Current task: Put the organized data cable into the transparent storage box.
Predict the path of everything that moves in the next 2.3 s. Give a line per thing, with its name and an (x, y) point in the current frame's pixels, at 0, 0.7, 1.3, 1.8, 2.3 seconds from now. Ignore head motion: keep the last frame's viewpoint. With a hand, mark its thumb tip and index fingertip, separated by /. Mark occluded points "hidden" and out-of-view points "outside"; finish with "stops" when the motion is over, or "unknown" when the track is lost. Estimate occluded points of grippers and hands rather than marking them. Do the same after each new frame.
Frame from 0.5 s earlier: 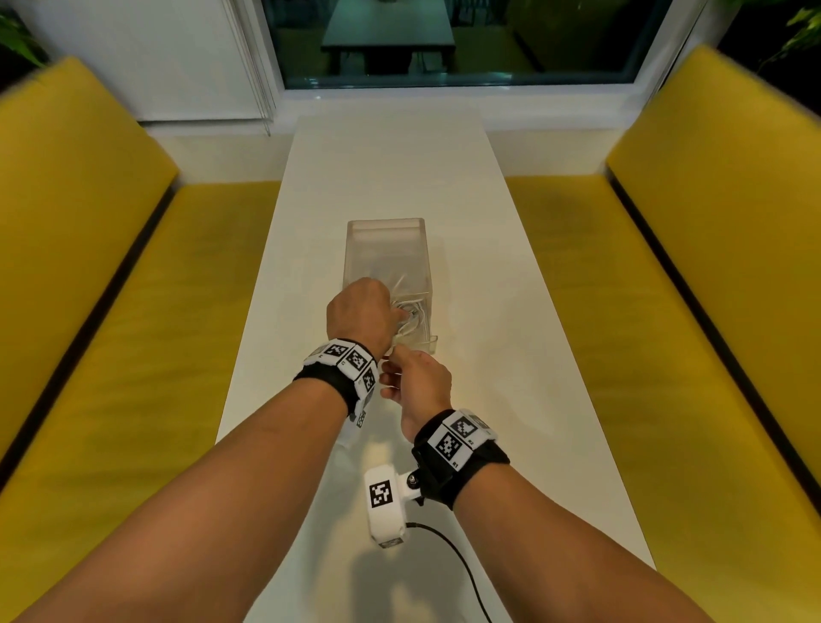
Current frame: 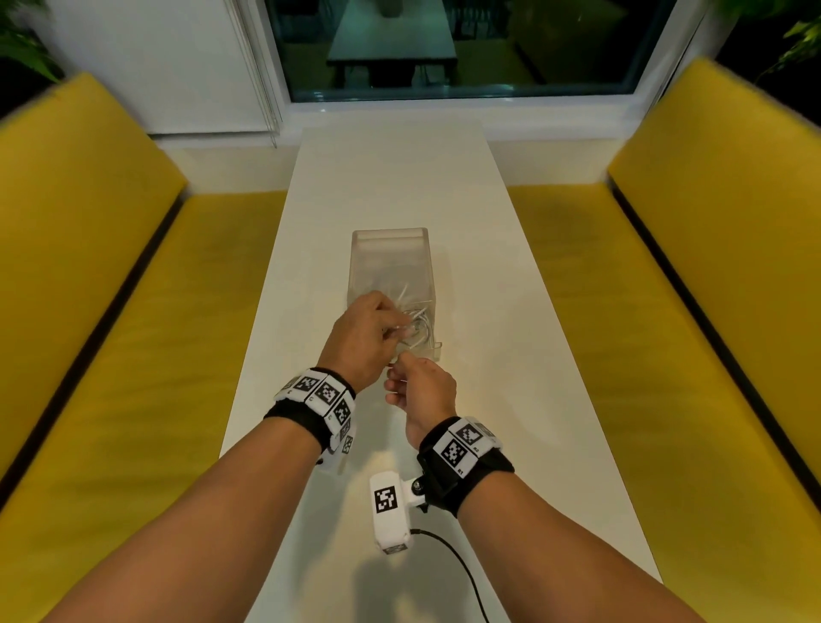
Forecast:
coiled white data cable: (412, 321) (411, 318) (405, 321) (404, 317) (391, 312)
left hand: (406, 332)/(408, 326) (385, 325)/(396, 333) (379, 341)/(385, 341) (388, 329)/(381, 325) (419, 343)/(403, 353)

